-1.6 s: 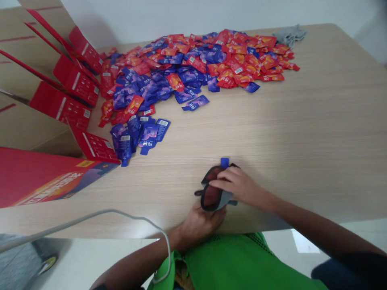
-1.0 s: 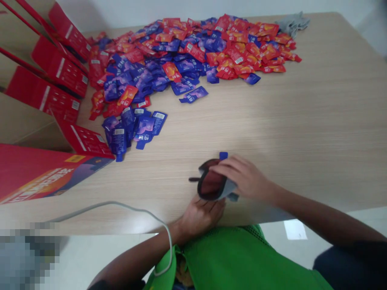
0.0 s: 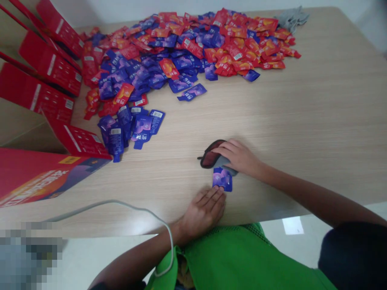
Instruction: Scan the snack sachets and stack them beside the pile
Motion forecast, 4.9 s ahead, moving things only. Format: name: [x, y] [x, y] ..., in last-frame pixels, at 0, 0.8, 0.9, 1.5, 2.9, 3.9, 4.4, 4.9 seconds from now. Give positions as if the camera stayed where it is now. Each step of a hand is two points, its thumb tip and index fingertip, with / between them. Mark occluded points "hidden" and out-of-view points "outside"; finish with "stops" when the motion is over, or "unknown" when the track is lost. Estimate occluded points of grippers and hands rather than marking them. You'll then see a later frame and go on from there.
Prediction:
dark sunglasses with grey cloth: [218, 156] [226, 136] [226, 153] [225, 146] [244, 130] [264, 136] [261, 138] [224, 164]
purple snack sachet: [223, 176] [223, 176] [223, 176] [223, 176] [224, 165] [237, 157] [230, 166] [227, 173]
left hand: [223, 209]/[226, 197] [223, 208]/[226, 197] [222, 208]/[226, 198] [223, 208]/[227, 197] [232, 197]/[230, 184] [232, 159]/[243, 159] [224, 202]/[227, 191] [223, 208]/[226, 195]
right hand: [221, 161]/[212, 150] [229, 141]/[221, 127] [229, 156]/[219, 143] [226, 152]/[220, 136] [241, 132]/[242, 118] [262, 136]/[267, 125] [258, 138]/[261, 126] [228, 167]/[219, 157]

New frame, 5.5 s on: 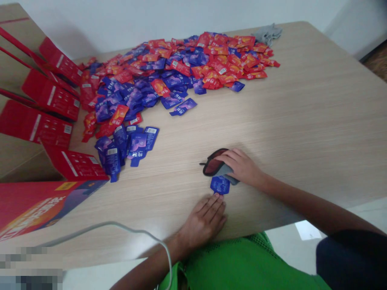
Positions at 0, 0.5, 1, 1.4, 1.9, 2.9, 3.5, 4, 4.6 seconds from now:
dark sunglasses with grey cloth: [220, 165] [214, 186] [213, 192] [222, 143] [214, 165] [245, 138] [248, 142] [246, 142] [244, 143]
purple snack sachet: [221, 182] [221, 182] [221, 182] [221, 182] [221, 182] [221, 175] [185, 145] [154, 140] [117, 135]
left hand: [225, 220]/[226, 207] [224, 220]/[226, 209] [224, 220]/[226, 209] [224, 219]/[227, 206] [224, 218]/[226, 206] [221, 201]/[223, 191] [181, 150]/[180, 154] unknown
right hand: [224, 170]/[215, 159] [217, 190]/[208, 182] [219, 193]/[209, 185] [227, 149]/[220, 136] [219, 169]/[210, 159] [244, 139]/[244, 126] [245, 141]/[248, 131] [243, 142]/[245, 132] [242, 142]/[242, 133]

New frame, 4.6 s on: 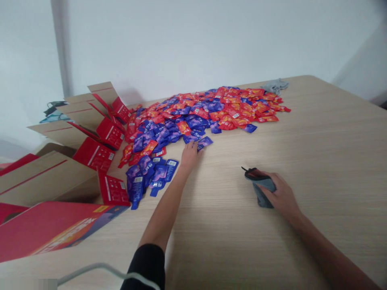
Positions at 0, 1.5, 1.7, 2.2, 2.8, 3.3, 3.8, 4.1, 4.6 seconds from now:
dark sunglasses with grey cloth: [261, 184] [263, 184] [257, 196] [241, 186] [243, 183] [239, 193] [232, 217] [244, 186] [241, 187]
purple snack sachet: [203, 143] [240, 224] [232, 226] stops
left hand: [201, 150]/[198, 143] [242, 289]/[243, 266] outside/[243, 268] [243, 285]/[244, 265] [239, 279]/[243, 262] stops
right hand: [258, 184]/[258, 174] [261, 183]/[262, 171] [254, 204]/[250, 188] [245, 194]/[238, 180] [248, 191]/[241, 177] [243, 202]/[236, 189] [235, 225]/[226, 211] [245, 195]/[239, 179] [244, 196]/[237, 182]

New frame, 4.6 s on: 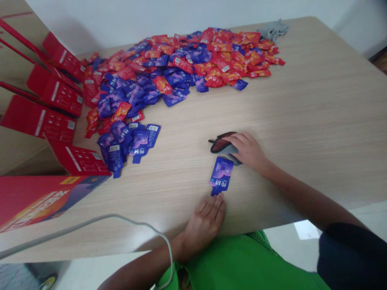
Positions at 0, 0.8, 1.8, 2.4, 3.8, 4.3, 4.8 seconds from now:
dark sunglasses with grey cloth: [226, 146] [219, 161] [216, 154] [215, 161] [218, 157] [253, 139] [252, 141]
purple snack sachet: [221, 175] [221, 175] [221, 175] [221, 175] [221, 175] [221, 171] [209, 162]
left hand: [220, 217]/[225, 205] [221, 217]/[225, 206] [221, 217]/[225, 205] [221, 218]/[225, 205] [224, 216]/[225, 204] [221, 187]/[213, 166] [203, 171]/[200, 170]
right hand: [228, 154]/[223, 142] [221, 168]/[215, 154] [219, 160]/[211, 148] [218, 166]/[210, 156] [221, 163]/[214, 151] [251, 140]/[255, 129] [250, 140]/[252, 129]

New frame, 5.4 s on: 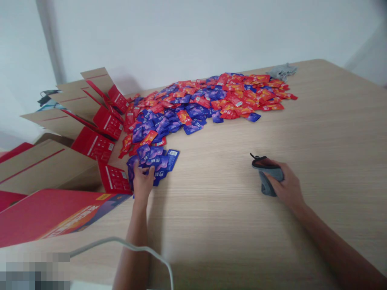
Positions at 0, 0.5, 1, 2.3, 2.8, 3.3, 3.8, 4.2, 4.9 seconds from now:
dark sunglasses with grey cloth: [268, 172] [266, 173] [264, 173] [260, 179] [224, 238] [228, 191] [224, 188] [223, 235] [221, 234]
purple snack sachet: [154, 155] [165, 150] stops
purple snack sachet: [193, 127] [193, 127] [194, 127] [230, 216] [229, 220] stops
left hand: [154, 166]/[144, 160] [191, 161]/[189, 159] [198, 136]/[194, 129] [233, 264]/[240, 244] [229, 268]/[240, 257] [233, 271]/[241, 255] [232, 270]/[240, 254] [229, 268]/[239, 257] [231, 268]/[240, 258]
right hand: [266, 172]/[267, 161] [264, 173]/[265, 162] [262, 172]/[262, 162] [263, 187]/[255, 171] [233, 233]/[219, 226] [234, 199]/[221, 184] [231, 193]/[218, 183] [228, 238]/[215, 231] [227, 233]/[214, 225]

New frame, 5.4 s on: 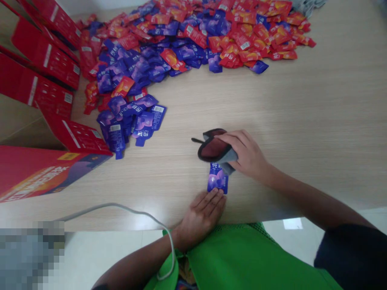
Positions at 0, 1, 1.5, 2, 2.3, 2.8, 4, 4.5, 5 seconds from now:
dark sunglasses with grey cloth: [218, 150] [273, 141] [271, 145] [267, 145] [271, 147] [219, 185] [213, 184] [231, 137] [223, 151]
purple snack sachet: [218, 177] [220, 176] [221, 167] [235, 171] [235, 173] [231, 163] stops
left hand: [219, 212]/[226, 201] [227, 164]/[219, 149] [231, 163]/[234, 155] [218, 197]/[223, 189] [218, 204]/[222, 194] [221, 212]/[225, 205] [222, 212]/[225, 204] [223, 211]/[226, 200] [223, 211]/[226, 200]
right hand: [221, 157]/[212, 142] [270, 141]/[276, 128] [269, 144]/[275, 132] [264, 146]/[270, 133] [267, 149]/[274, 134] [226, 185]/[215, 178] [220, 182]/[209, 174] [234, 147]/[229, 131] [229, 156]/[220, 145]

